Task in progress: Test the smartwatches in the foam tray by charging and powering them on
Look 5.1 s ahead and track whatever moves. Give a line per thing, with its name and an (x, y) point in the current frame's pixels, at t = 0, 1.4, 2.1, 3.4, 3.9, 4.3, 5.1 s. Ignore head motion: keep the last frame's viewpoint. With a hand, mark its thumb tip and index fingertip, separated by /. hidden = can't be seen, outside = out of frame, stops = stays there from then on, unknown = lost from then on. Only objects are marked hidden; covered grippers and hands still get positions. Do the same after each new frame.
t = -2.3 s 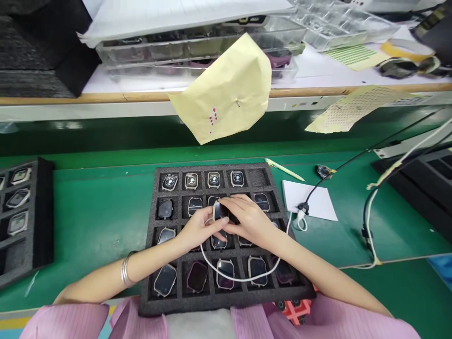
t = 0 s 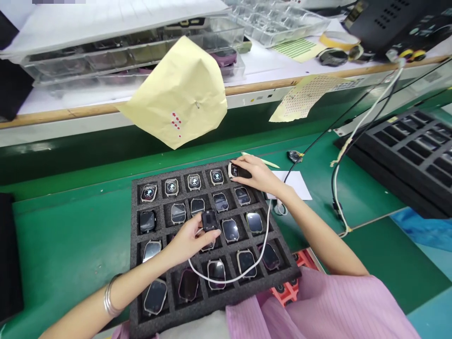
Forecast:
black charging dock with white cable: (210, 220) hidden hidden hidden hidden (200, 228) (185, 225)
silver smartwatch: (242, 196) (207, 223) (209, 226) (210, 229) (222, 232) (245, 196) (240, 195)
silver smartwatch: (220, 202) (220, 202) (220, 202) (220, 202) (220, 202) (220, 202) (195, 227)
left hand: (220, 231)/(218, 221) (215, 226)/(211, 228) (216, 231)/(210, 237) (221, 238)/(213, 237) (225, 246)/(221, 246) (208, 240)/(209, 236) (199, 248)/(199, 222)
right hand: (234, 176)/(231, 163) (207, 232)/(202, 215) (209, 235)/(204, 219) (212, 236)/(205, 222) (224, 241)/(217, 221) (240, 202)/(235, 189) (196, 238)/(188, 220)

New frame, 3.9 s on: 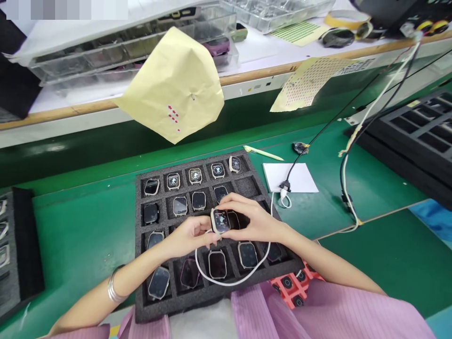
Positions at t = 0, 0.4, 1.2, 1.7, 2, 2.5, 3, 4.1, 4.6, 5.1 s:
black charging dock with white cable: hidden (200, 219) (186, 216) hidden hidden hidden (189, 217) hidden hidden hidden
silver smartwatch: (220, 221) (246, 188) stops
silver smartwatch: (220, 194) (220, 194) (198, 217) (190, 219) (191, 219) (194, 221) (226, 192) stops
silver smartwatch: (198, 201) (198, 201) (198, 201) (198, 201) (198, 201) (198, 201) (198, 201) (187, 219) (186, 221) (186, 223)
left hand: (224, 236)/(221, 236) (207, 230)/(209, 227) (199, 237)/(199, 213) (194, 221)/(192, 224) (194, 220)/(192, 224) (194, 220)/(199, 218) (196, 224)/(199, 213) (191, 223)/(194, 219) stops
right hand: (223, 231)/(216, 211) (240, 194)/(236, 182) (196, 228)/(188, 211) (187, 230)/(179, 212) (187, 234)/(180, 213) (189, 233)/(182, 214) (213, 200)/(208, 188) (186, 232)/(180, 214) stops

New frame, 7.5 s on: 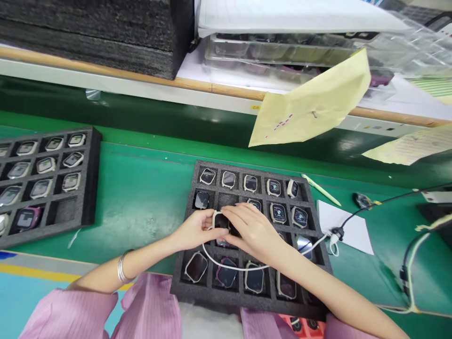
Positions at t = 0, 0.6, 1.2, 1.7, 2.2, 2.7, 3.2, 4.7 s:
silver smartwatch: (220, 221) (220, 224) (220, 225) (219, 228) (220, 232) (220, 239) (220, 239) hidden
left hand: (231, 233)/(224, 223) (230, 232)/(224, 227) (229, 232)/(224, 232) (227, 235)/(222, 233) (226, 243)/(221, 240) (224, 248)/(222, 245) (225, 249)/(221, 248) (214, 239)/(210, 231)
right hand: (221, 229)/(219, 212) (220, 231)/(219, 215) (220, 235)/(220, 217) (220, 238)/(221, 219) (227, 225)/(221, 225) (226, 236)/(220, 229) (226, 234)/(220, 230) (204, 206)/(208, 198)

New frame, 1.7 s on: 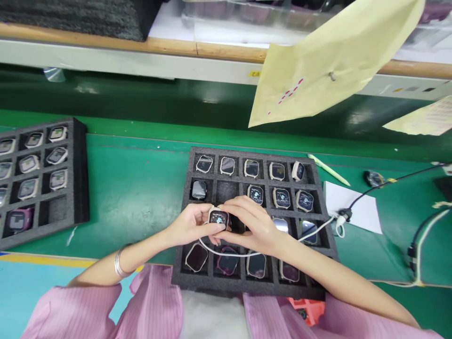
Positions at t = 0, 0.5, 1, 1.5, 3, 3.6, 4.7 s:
silver smartwatch: (218, 219) (218, 224) (218, 232) (218, 232) hidden (233, 162) (233, 162)
black smartwatch: (199, 189) (199, 189) (199, 189) (199, 189) (199, 188) (201, 221) (197, 218)
left hand: (226, 227)/(221, 223) (225, 235)/(221, 231) (223, 240)/(221, 237) (224, 241)/(220, 240) (212, 231)/(208, 222) (214, 228)/(210, 221) (211, 222)/(208, 221)
right hand: (219, 230)/(219, 210) (225, 217)/(218, 217) (224, 229)/(217, 222) (224, 227)/(217, 223) (202, 196)/(205, 187) (207, 227)/(197, 214) (215, 258)/(209, 234)

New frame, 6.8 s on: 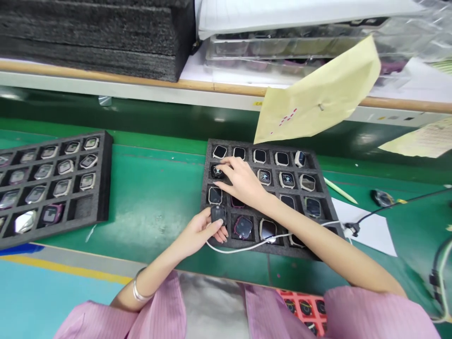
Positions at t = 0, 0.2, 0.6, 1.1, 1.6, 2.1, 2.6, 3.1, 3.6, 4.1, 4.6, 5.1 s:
black charging dock with white cable: (218, 216) (208, 214) (211, 215) hidden hidden hidden hidden hidden hidden (220, 223) (237, 219) hidden
silver smartwatch: (215, 195) (215, 195) (214, 195) (217, 219) (218, 218) (218, 218) (218, 219) (217, 218) (217, 218) (220, 196) (207, 201) (207, 201)
purple smartwatch: (238, 202) hidden hidden hidden hidden hidden hidden hidden hidden hidden (239, 201) (241, 220)
left hand: (227, 219)/(224, 223) (217, 218)/(220, 220) (223, 224)/(223, 217) (231, 239)/(227, 219) (233, 222)/(227, 221) (230, 222)/(224, 223) (227, 221)/(223, 223) (226, 221)/(224, 220) (226, 220)/(223, 222) (234, 230)/(227, 227) (240, 211)/(247, 221) (233, 206)/(245, 217)
right hand: (217, 184)/(216, 173) (215, 201)/(218, 192) (218, 203)/(217, 194) (219, 227)/(214, 216) (221, 227)/(217, 210) (220, 231)/(216, 211) (220, 234)/(216, 211) (218, 231)/(215, 209) (217, 230)/(214, 209) (219, 206)/(217, 193) (245, 207)/(242, 197) (247, 227)/(241, 213)

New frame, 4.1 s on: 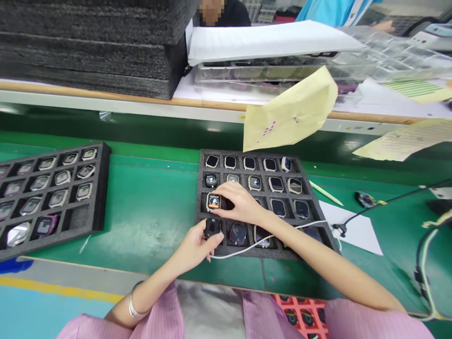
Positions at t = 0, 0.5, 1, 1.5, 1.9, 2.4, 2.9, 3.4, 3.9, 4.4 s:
black charging dock with white cable: (213, 227) (229, 223) hidden hidden hidden hidden hidden (229, 235) (242, 233) (234, 233)
silver smartwatch: (213, 202) (201, 207) stops
purple smartwatch: hidden (230, 205) (231, 223) (230, 227) (221, 231) (217, 232) (228, 229) (229, 209) stops
silver smartwatch: (252, 206) (252, 206) (252, 206) (252, 206) (252, 206) (252, 206) (251, 209) (250, 210) (249, 212) (244, 237)
left hand: (226, 233)/(220, 231) (230, 215)/(238, 224) (224, 210)/(236, 220) (240, 232)/(236, 225) (230, 237)/(227, 230) (226, 238)/(223, 230) (238, 234)/(233, 224) (239, 238)/(238, 235) (239, 217)/(250, 231) (239, 216)/(250, 231)
right hand: (212, 211)/(210, 198) (237, 212)/(234, 202) (239, 231)/(232, 217) (233, 238)/(227, 221) (223, 242)/(220, 222) (215, 244)/(214, 227) (226, 238)/(223, 222) (229, 219)/(226, 201) (247, 221)/(248, 212) (244, 246)/(239, 231)

